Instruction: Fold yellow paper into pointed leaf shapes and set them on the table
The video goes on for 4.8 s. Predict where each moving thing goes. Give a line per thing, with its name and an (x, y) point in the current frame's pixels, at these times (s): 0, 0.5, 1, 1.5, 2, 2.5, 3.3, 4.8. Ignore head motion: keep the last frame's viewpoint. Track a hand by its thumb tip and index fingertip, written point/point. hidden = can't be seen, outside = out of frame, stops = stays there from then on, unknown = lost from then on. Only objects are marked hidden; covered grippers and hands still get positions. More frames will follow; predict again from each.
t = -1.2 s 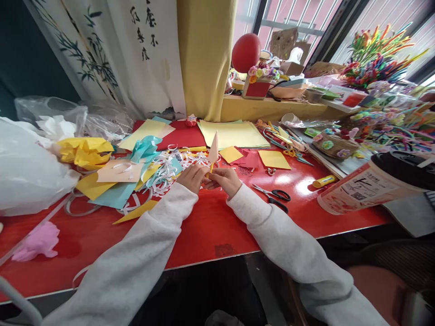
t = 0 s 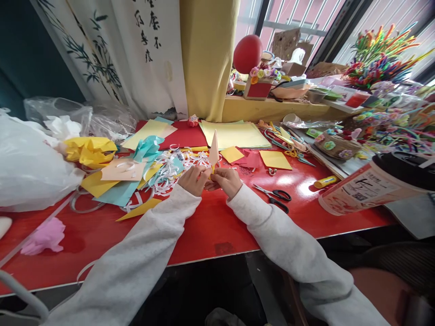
peach pointed paper leaf with yellow stem: (214, 154) (214, 155) (216, 155) (213, 154) (211, 153) (213, 153) (214, 148) (240, 147)
left hand: (207, 175)/(211, 170) (211, 178)/(212, 171) (210, 177)/(210, 171) (211, 178)/(210, 173) (211, 178)/(210, 173) (211, 176)/(210, 173) (219, 177)/(215, 168) (230, 184)/(228, 172)
right hand: (211, 177)/(213, 179) (211, 176)/(212, 177) (208, 174)/(208, 177) (206, 176)/(210, 179) (209, 177)/(213, 181) (206, 175)/(208, 177) (218, 172)/(214, 175) (242, 172)/(238, 172)

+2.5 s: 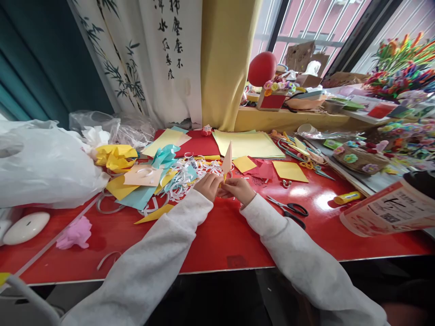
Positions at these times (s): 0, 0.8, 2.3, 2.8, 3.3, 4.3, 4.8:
peach pointed paper leaf with yellow stem: (227, 163) (227, 159) (254, 159) (334, 179) (345, 188) (336, 190) (333, 194)
left hand: (224, 186)/(223, 183) (232, 187)/(229, 178) (243, 194)/(241, 183) (254, 173)/(250, 167) (288, 198)/(282, 192) (287, 211)/(277, 209) (216, 178)/(217, 177)
right hand: (219, 185)/(221, 187) (231, 182)/(227, 185) (255, 183)/(251, 184) (322, 197)/(312, 194) (323, 198)/(313, 194) (307, 202)/(306, 208) (295, 199)/(292, 202)

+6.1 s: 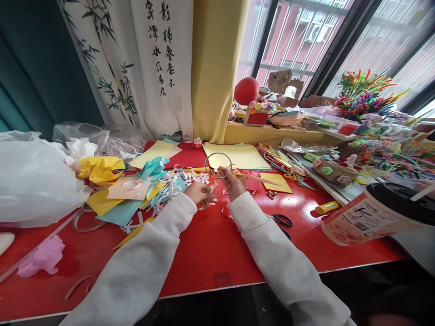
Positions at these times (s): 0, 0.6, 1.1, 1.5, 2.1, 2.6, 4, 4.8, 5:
peach pointed paper leaf with yellow stem: (257, 178) (247, 177) (245, 174) (246, 176) (246, 176) (241, 182) (247, 174) (249, 175) (250, 174)
thin roll of white tape: (218, 165) (214, 177) (218, 175) (218, 176) (216, 178) (214, 182) (214, 190) (207, 191) (210, 194)
left hand: (215, 191)/(214, 192) (213, 182)/(213, 171) (212, 177)/(214, 170) (211, 181)/(210, 179) (212, 187)/(211, 186) (209, 181)/(213, 177) (207, 182)/(210, 184) (206, 172)/(204, 158) (213, 184)/(209, 164)
right hand: (226, 169)/(233, 173) (220, 172)/(219, 173) (216, 186)/(225, 175) (213, 187)/(224, 179) (213, 186)/(224, 180) (213, 183)/(223, 184) (212, 186)/(226, 185) (210, 188)/(222, 186) (219, 176)/(227, 181)

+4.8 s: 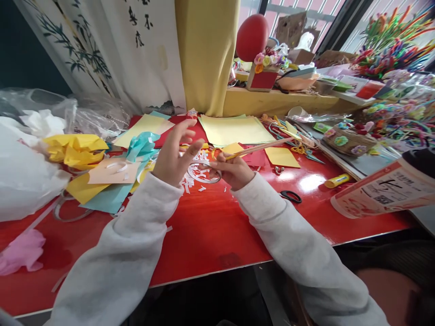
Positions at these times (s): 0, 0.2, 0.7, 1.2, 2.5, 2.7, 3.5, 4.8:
peach pointed paper leaf with yellow stem: (258, 148) (260, 146) (254, 142) (223, 130) (213, 153) (213, 153) (210, 158) (209, 154)
thin roll of white tape: (205, 171) (209, 174) (221, 198) stops
left hand: (202, 146)/(198, 128) (212, 162)/(206, 136) (209, 155)/(207, 142) (220, 162)/(214, 140) (207, 152)/(211, 147) (208, 154)/(213, 144) (198, 154)/(209, 149) (206, 152)/(205, 149)
right hand: (209, 166)/(223, 164) (220, 150)/(229, 157) (217, 155)/(225, 170) (219, 154)/(223, 143) (215, 158)/(210, 156) (215, 158)/(209, 155) (211, 164)/(205, 159) (218, 155)/(213, 149)

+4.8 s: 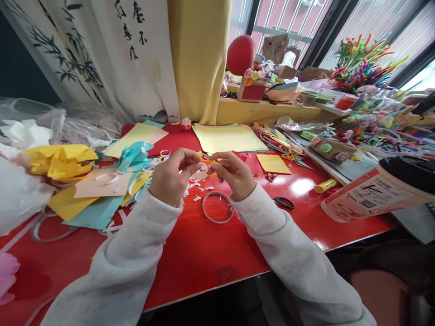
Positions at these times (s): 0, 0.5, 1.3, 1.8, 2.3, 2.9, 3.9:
peach pointed paper leaf with yellow stem: (205, 164) (201, 175) (199, 168) (202, 170) (201, 170) (201, 168) (205, 169)
left hand: (202, 163)/(200, 159) (199, 161)/(200, 155) (201, 164)/(200, 167) (204, 165)/(203, 173) (202, 165)/(202, 169) stops
right hand: (213, 166)/(208, 159) (210, 171)/(206, 170) (209, 173)/(211, 147) (210, 171)/(205, 153) (209, 172)/(201, 157) (210, 171)/(203, 157) (207, 173)/(203, 165)

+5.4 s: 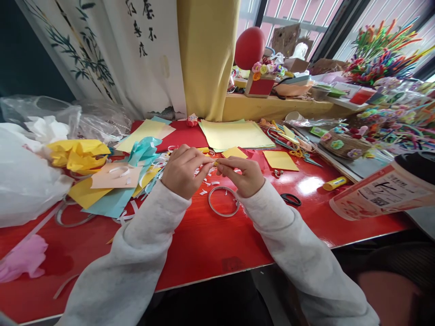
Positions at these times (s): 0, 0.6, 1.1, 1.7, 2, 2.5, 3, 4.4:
peach pointed paper leaf with yellow stem: (213, 164) (213, 162) (197, 144) (173, 143) (191, 138) (207, 130) (219, 135) (197, 126)
left hand: (211, 165)/(214, 161) (203, 158)/(205, 158) (203, 159)/(202, 171) (205, 153)/(206, 155) (210, 155)/(211, 158) (205, 154)/(204, 147) (208, 157)/(210, 154) (208, 158)/(202, 150)
right hand: (219, 167)/(212, 165) (219, 166)/(212, 164) (225, 160)/(224, 156) (213, 168)/(212, 167) (218, 164)/(226, 152) (214, 169)/(213, 162) (219, 161)/(214, 156) (218, 163)/(215, 158)

